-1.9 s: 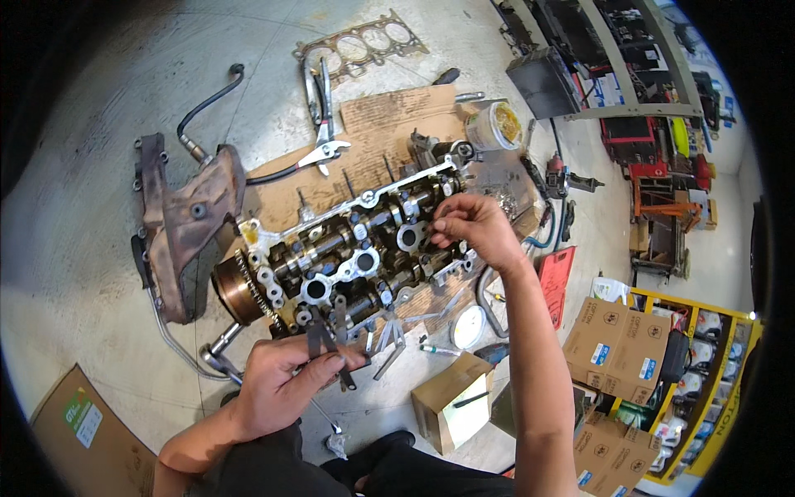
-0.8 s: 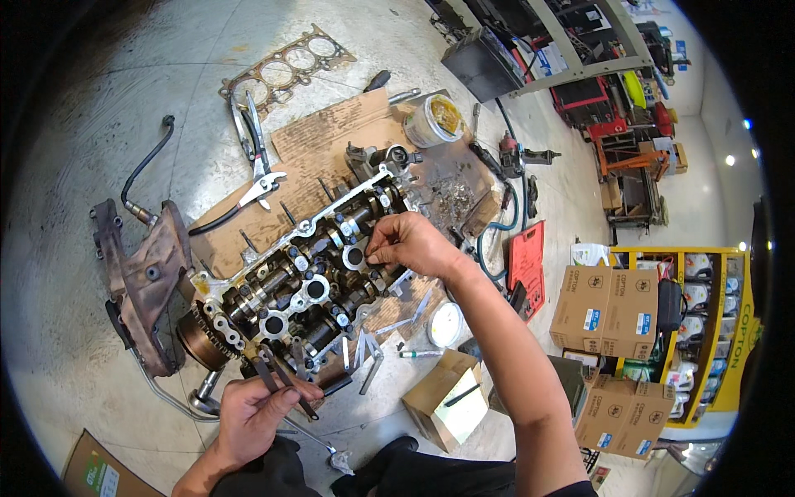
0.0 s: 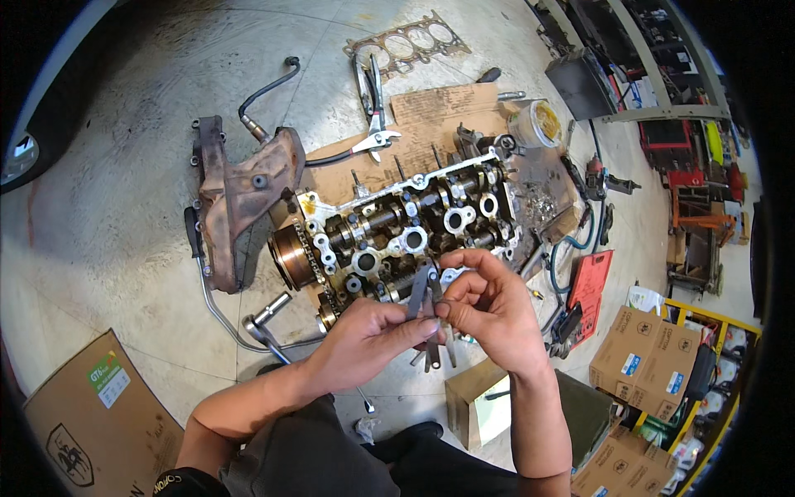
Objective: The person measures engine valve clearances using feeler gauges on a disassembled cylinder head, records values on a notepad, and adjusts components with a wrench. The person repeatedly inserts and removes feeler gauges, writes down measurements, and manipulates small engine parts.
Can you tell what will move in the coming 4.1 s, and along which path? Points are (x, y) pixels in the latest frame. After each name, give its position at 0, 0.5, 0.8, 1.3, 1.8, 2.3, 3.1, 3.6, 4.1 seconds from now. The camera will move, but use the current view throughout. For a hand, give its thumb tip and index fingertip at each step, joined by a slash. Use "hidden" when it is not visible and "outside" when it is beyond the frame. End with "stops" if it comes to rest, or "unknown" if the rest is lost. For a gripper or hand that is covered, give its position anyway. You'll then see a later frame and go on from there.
fanned bunch of feeler gauge blades: (429, 311) (504, 322) (510, 311) (516, 309) (463, 305) (362, 304) (358, 296) (360, 293) (350, 298)
single thin feeler gauge blade: hidden hidden (534, 342) (534, 359) (495, 325) (476, 221) (466, 228) (464, 229) hidden
left hand: (432, 326)/(441, 335) (512, 341)/(512, 350) (522, 338)/(524, 345) (527, 341)/(526, 342) (476, 335)/(486, 337) (367, 330)/(383, 330) (362, 325)/(373, 325) (361, 323)/(372, 325) (359, 316)/(367, 321)
right hand: (443, 307)/(447, 266) (523, 353)/(533, 343) (531, 376)/(533, 381) (542, 389)/(543, 396) (547, 324)/(540, 320) (490, 211)/(486, 206) (479, 222)/(475, 219) (474, 226)/(472, 224) (481, 216)/(480, 209)

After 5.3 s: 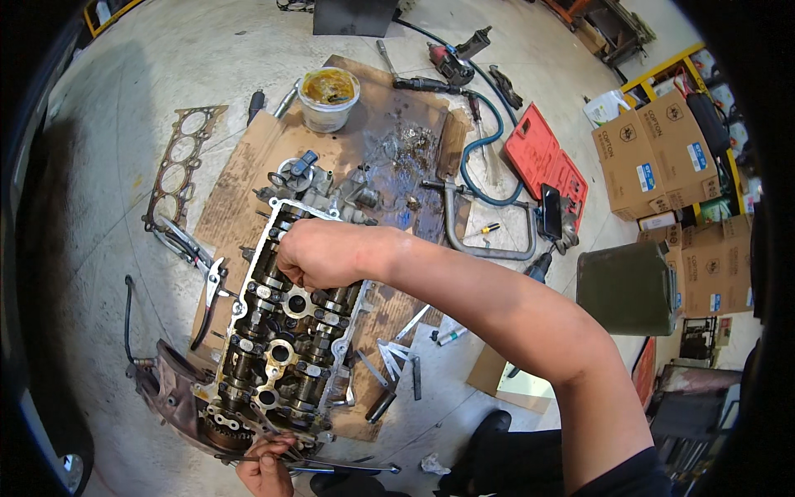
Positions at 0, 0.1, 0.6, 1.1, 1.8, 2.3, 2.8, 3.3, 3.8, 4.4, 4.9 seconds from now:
fanned bunch of feeler gauge blades: (273, 445) (271, 444) (269, 442) (271, 440) (265, 437) (350, 419) (488, 357) (504, 337) (525, 348) (516, 358) (515, 361)
black pen: (513, 372) (513, 372) (513, 372) (513, 372) (513, 372) (513, 372) (515, 364) (515, 340) (539, 398) stops
left hand: (264, 456)/(277, 450) (264, 456)/(277, 450) (266, 457)/(278, 451) (266, 457)/(280, 449) (263, 455)/(283, 445) (349, 423)/(383, 416) (487, 357)/(489, 367) (503, 340)/(506, 346) (526, 348)/(526, 350) (518, 362)/(518, 366) (518, 367)/(515, 370)
right hand: (310, 278)/(303, 275) (304, 273)/(298, 269) (300, 280)/(296, 277) (309, 288)/(305, 284) (325, 347)/(323, 333) (452, 441)/(463, 432) (540, 361)/(539, 357) (548, 345)/(550, 340) (546, 386)/(551, 380) stops

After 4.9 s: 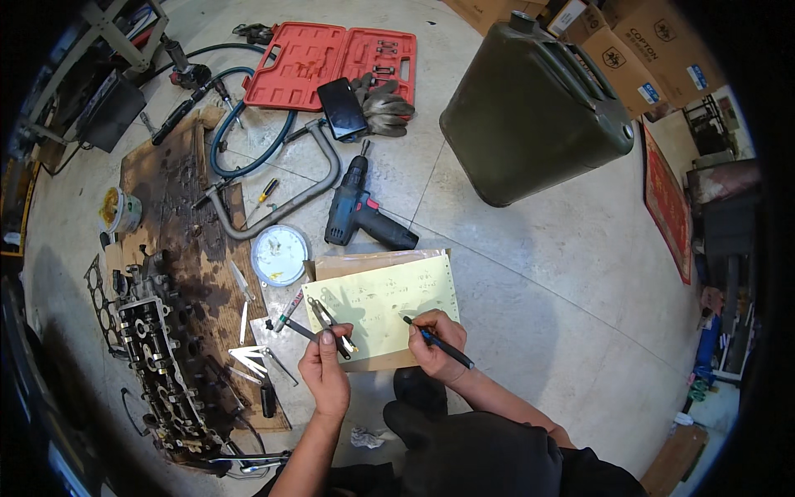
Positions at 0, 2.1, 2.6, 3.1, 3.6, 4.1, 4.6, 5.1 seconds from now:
fanned bunch of feeler gauge blades: (325, 327) (334, 328) (334, 327) (335, 326) (326, 327) (255, 326) (234, 322) (234, 324)
black pen: (439, 342) (443, 341) (448, 345) (447, 342) (438, 390) (292, 333) (252, 355) (222, 290)
left hand: (327, 335)/(344, 333) (334, 333)/(353, 334) (334, 333)/(353, 333) (335, 333)/(354, 334) (323, 333)/(344, 333) (254, 334)/(278, 340) (241, 341)/(265, 350) (235, 330)/(247, 335)
right hand: (413, 329)/(419, 325) (418, 325)/(426, 324) (424, 325)/(433, 324) (424, 325)/(432, 322) (408, 370)/(411, 363) (299, 326)/(262, 292) (246, 340)/(227, 324) (240, 320)/(250, 305)

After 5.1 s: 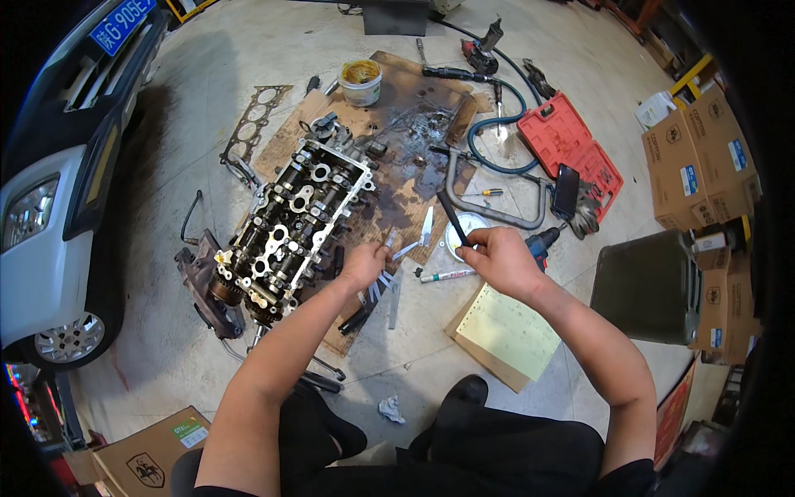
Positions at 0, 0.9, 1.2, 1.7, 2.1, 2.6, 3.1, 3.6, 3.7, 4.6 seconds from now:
black pen: (455, 224) (448, 264) (468, 240) (459, 235) (473, 264) (532, 272) (497, 263) (550, 251) (554, 271) hidden
left hand: (388, 250)/(388, 262) (448, 219)/(458, 235) (462, 198)/(472, 214) (461, 193)/(464, 192) (310, 135)/(325, 166) (375, 175)/(401, 193) (401, 187)/(428, 206) (470, 183)/(489, 207) (462, 174)/(475, 197) (355, 327)/(360, 323)
right hand: (464, 254)/(468, 251) (443, 279)/(453, 297) (469, 265)/(480, 279) (452, 259)/(451, 262) (483, 273)/(487, 264) (534, 261)/(513, 251) (510, 256)/(490, 254) (549, 236)/(531, 258) (544, 257)/(540, 278) (392, 262)/(393, 256)

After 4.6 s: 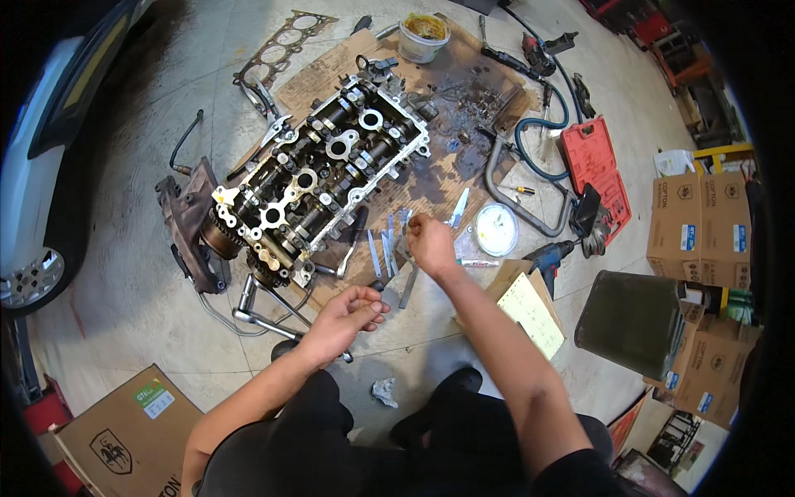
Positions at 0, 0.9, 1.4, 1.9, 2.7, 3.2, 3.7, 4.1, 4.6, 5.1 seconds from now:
bolted feeler gauge set: (395, 288) (373, 262) (362, 294) (300, 253) (311, 258) (316, 268) (311, 297) (304, 290) (300, 284) (293, 298)
left hand: (376, 306)/(378, 302) (372, 284)/(365, 256) (332, 264)/(359, 252) (266, 250)/(291, 221) (286, 241)/(303, 222) (283, 246)/(298, 227) (317, 260)/(329, 256) (329, 266)/(350, 262) (325, 263)/(345, 258) (278, 262)/(293, 254)
right hand: (411, 236)/(412, 229) (392, 253)/(392, 247) (352, 240)/(354, 242) (332, 278)/(329, 295) (331, 281)/(327, 292) (337, 277)/(332, 290) (317, 317)/(317, 322) (299, 316)/(295, 322) (289, 316)/(283, 324) (393, 264)/(396, 261)

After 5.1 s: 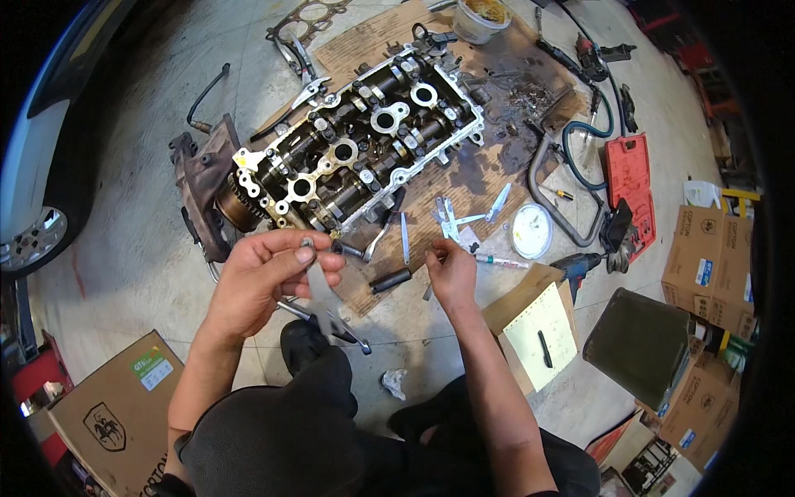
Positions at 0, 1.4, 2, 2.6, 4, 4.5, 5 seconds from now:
bolted feeler gauge set: (320, 288) (380, 318) (379, 326) (382, 329) (402, 315) (381, 332) (374, 306)
loose steel feeler gauge blade: (447, 217) (461, 214) (468, 213) (465, 190) stops
loose steel feeler gauge blade: hidden hidden hidden (504, 189) (446, 235) (406, 241) (370, 245)
left hand: (308, 246)/(325, 238) (373, 286)/(387, 286) (374, 294)/(387, 292) (377, 298)/(390, 296) (392, 288)/(408, 275) (373, 314)/(381, 310) (364, 294)/(372, 289)
right hand: (423, 252)/(427, 250) (462, 223)/(462, 220) (469, 218)/(477, 217) (495, 194)/(498, 196) (432, 255)/(437, 255) (398, 266)/(403, 272) (369, 268)/(369, 271)

